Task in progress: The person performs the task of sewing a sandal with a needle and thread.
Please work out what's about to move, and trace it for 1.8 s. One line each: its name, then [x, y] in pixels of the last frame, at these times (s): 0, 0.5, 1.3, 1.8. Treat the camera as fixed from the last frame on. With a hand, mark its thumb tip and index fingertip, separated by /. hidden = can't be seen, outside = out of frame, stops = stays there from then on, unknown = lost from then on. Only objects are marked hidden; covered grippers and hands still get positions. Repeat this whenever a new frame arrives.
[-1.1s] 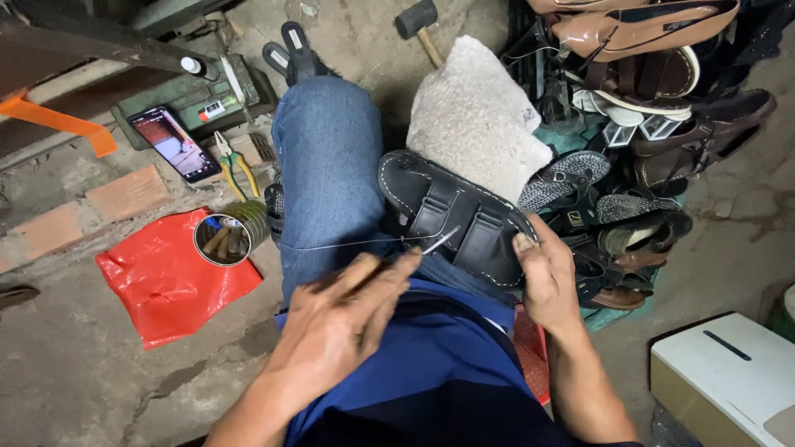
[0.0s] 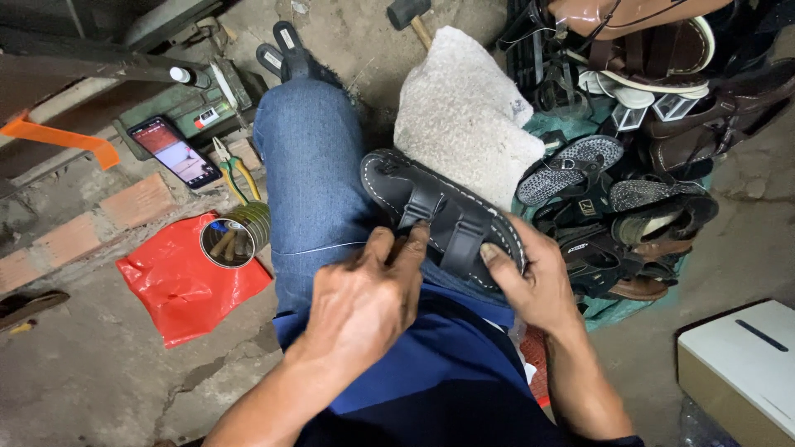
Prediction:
black leather sandal with white stitching: [442, 221] [421, 218] [415, 222] [386, 237]
sewing awl with wooden handle: [425, 225] [391, 215] [355, 219] [337, 224]
left hand: [411, 265]/[420, 220] [374, 224]/[397, 212] [363, 235]/[371, 217] [354, 239]/[344, 220]
right hand: [485, 250]/[478, 217] [439, 269]/[450, 222] [418, 292]/[438, 234] [451, 216]/[448, 214]

